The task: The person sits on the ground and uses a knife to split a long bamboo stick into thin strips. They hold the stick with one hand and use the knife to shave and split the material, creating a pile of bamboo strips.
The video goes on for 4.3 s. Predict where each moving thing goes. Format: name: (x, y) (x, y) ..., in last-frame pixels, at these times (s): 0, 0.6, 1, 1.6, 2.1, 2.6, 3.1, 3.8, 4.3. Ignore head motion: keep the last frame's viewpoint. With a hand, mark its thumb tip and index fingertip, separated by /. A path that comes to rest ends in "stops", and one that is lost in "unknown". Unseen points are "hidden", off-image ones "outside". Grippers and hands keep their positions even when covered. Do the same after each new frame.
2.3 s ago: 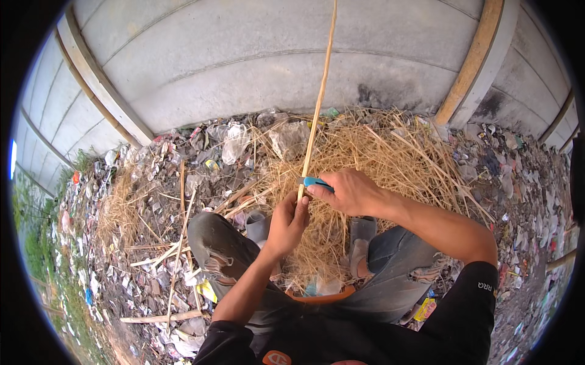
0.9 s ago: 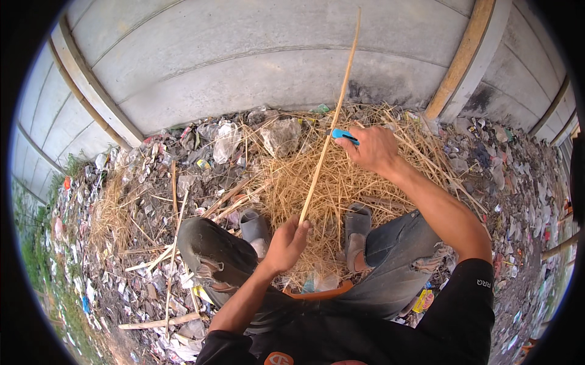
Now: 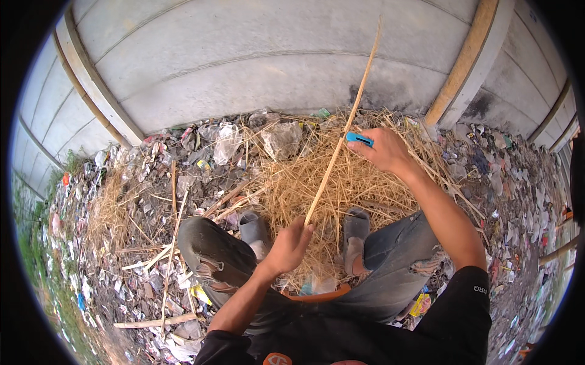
long thin bamboo stick: (346, 130) (343, 130) (346, 127) (362, 135) (379, 137) (380, 142) (391, 144) (317, 106) (338, 128)
blue utility knife: (360, 140) (357, 137) (358, 142) (365, 143) (384, 126) (379, 127) (414, 109) (319, 190) (349, 138)
left hand: (312, 227)/(309, 231) (308, 224)/(313, 232) (303, 223)/(311, 234) (311, 230)/(313, 235) (319, 233)/(311, 237) (317, 235)/(309, 239) (322, 233)/(313, 240) (299, 204)/(299, 217) (307, 221)/(302, 231)
right hand: (349, 146)/(369, 155) (348, 143)/(367, 146) (354, 146)/(369, 143) (360, 146)/(358, 138) (368, 134)/(370, 138) (367, 139)/(373, 146) (399, 103)/(404, 103) (311, 198)/(332, 197) (340, 140)/(359, 157)

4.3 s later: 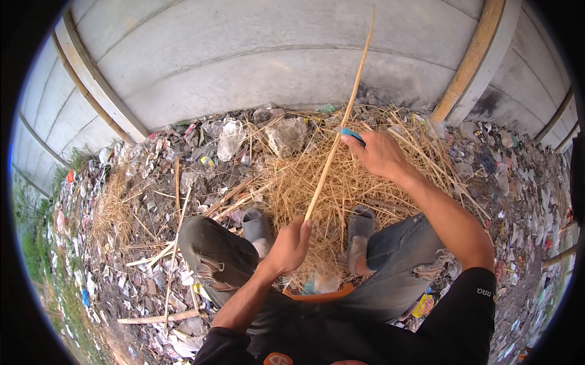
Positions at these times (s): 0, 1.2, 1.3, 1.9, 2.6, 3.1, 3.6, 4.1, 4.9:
long thin bamboo stick: (343, 126) (370, 131) (373, 132) (389, 139) (349, 117) (330, 104) (345, 118) (350, 130) (352, 137)
blue utility knife: (354, 137) (367, 141) (374, 131) (405, 123) (403, 122) (323, 196) (337, 179) (359, 144) (364, 141)
left hand: (309, 222)/(305, 231) (317, 231)/(310, 240) (318, 233)/(311, 242) (322, 239)/(316, 251) (311, 221)/(312, 237) (306, 205)/(311, 219) (310, 222)/(310, 235) (311, 230)/(309, 243) (308, 229)/(308, 244)
right hand: (344, 138)/(364, 156) (360, 142)/(361, 134) (363, 138)/(368, 136) (385, 133)/(399, 141) (382, 121)/(387, 133) (314, 203)/(334, 202) (328, 183)/(348, 189) (349, 147)/(367, 155) (352, 149)/(357, 132)

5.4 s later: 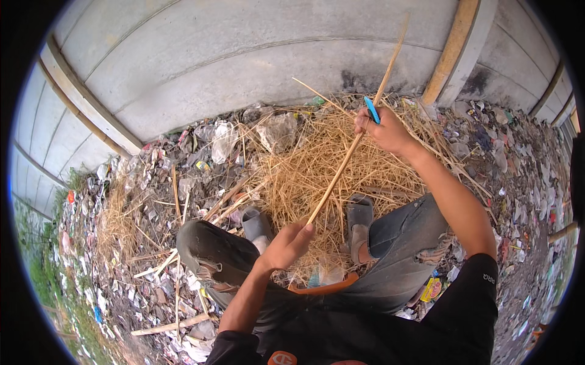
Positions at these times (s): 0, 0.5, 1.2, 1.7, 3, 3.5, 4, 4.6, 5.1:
long thin bamboo stick: (364, 129) (373, 118) (360, 118) (372, 127) (377, 133) (371, 130) (308, 104) (320, 116) (324, 135)
blue utility knife: (373, 111) (392, 109) (372, 130) (384, 119) (385, 118) (385, 114) (313, 191) (325, 153) (336, 142)
left hand: (311, 226)/(309, 240) (316, 225)/(313, 239) (309, 225)/(307, 237) (314, 229)/(309, 241) (313, 231)/(307, 239) (308, 230)/(309, 244) (293, 201)/(300, 215) (297, 218)/(294, 230) (297, 244)/(298, 257)
right hand: (354, 119)/(357, 128) (378, 93)/(378, 106) (363, 130)/(358, 121) (366, 125)/(371, 128) (366, 128)/(376, 130) (362, 120)/(371, 124) (307, 194)/(326, 193) (321, 153)/(337, 159) (328, 146)/(347, 146)

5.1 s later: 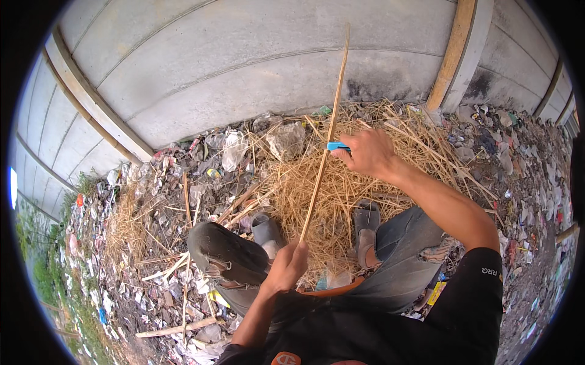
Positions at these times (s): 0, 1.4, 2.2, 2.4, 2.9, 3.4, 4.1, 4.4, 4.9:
long thin bamboo stick: (329, 141) (356, 144) (359, 138) (350, 131) (305, 128) (324, 129) (324, 146) (318, 145) (303, 150)
blue utility knife: (340, 147) (354, 141) (375, 129) (386, 118) (345, 138) (353, 140) (335, 188) stops
left hand: (304, 244)/(305, 257) (300, 259)/(299, 267) (312, 260)/(317, 276) (312, 256)/(319, 269) (293, 252)/(301, 264) (314, 259)/(313, 264) (320, 230)/(320, 223) (315, 213)/(315, 206) (302, 215)/(309, 216)
right hand: (333, 151)/(351, 151) (341, 156)/(351, 158) (354, 131)/(361, 138) (359, 116)/(358, 123) (341, 139)/(343, 147) (335, 144)/(339, 159) (321, 198)/(333, 194) stops

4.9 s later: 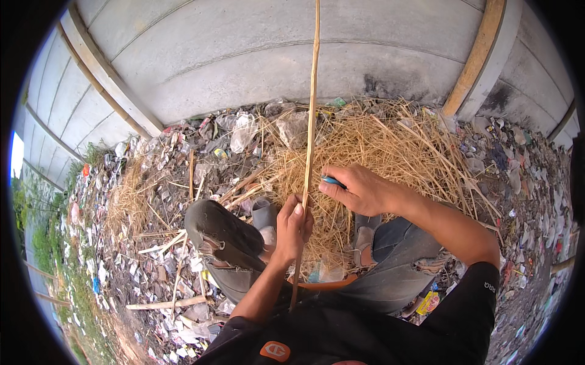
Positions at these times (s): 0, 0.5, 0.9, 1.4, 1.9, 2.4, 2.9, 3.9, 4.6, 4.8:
long thin bamboo stick: (311, 139) (306, 142) (306, 141) (305, 142) (310, 155) (313, 141) (325, 142) (319, 144) (308, 159) (306, 164)
blue utility knife: (335, 182) (325, 174) (318, 195) (317, 194) (317, 195) (333, 160) (331, 159) (332, 177) (321, 175) (319, 177)
left hand: (301, 204)/(309, 206) (307, 201)/(311, 215) (306, 200)/(309, 207) (308, 201)/(302, 207) (310, 203)/(303, 209) (309, 198)/(313, 208) (294, 196)/(306, 192) (307, 212)/(305, 221) (296, 222)/(289, 228) (292, 232)/(293, 245)
right hand: (325, 190)/(333, 185) (326, 184)/(321, 172) (319, 204)/(327, 198) (319, 202)/(328, 195) (323, 201)/(332, 196) (317, 170)/(326, 172) (318, 173)/(326, 178) (323, 186)/(346, 185) (318, 184)/(337, 175) (325, 158)/(343, 157)

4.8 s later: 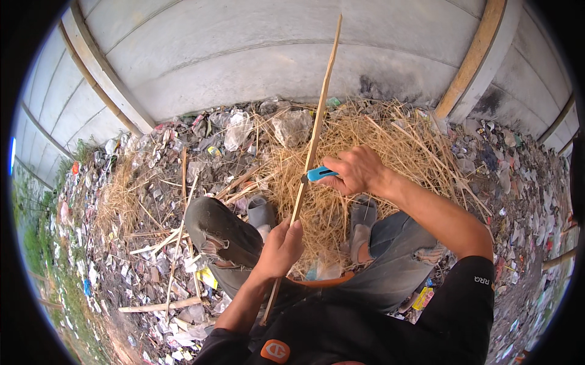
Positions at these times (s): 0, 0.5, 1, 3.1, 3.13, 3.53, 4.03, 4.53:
long thin bamboo stick: (310, 161) (297, 156) (313, 149) (305, 151) (302, 149) (312, 146) (351, 171) (336, 128)
blue utility knife: (322, 173) (334, 157) (324, 173) (383, 116) (376, 121) (325, 172) (412, 103) (351, 104)
left hand: (296, 228)/(297, 242) (281, 221)/(288, 237) (303, 209)/(301, 222) (288, 245)/(288, 255) (286, 242)/(287, 252) (298, 225)/(294, 236) (297, 278)/(293, 284) (306, 226)/(308, 235)
right hand: (329, 155)/(345, 155) (326, 166)/(344, 165) (317, 180)/(339, 182) (374, 116)/(383, 134) (368, 121)/(378, 138) (318, 178)/(339, 181) (407, 97)/(412, 117) (333, 109)/(343, 127)

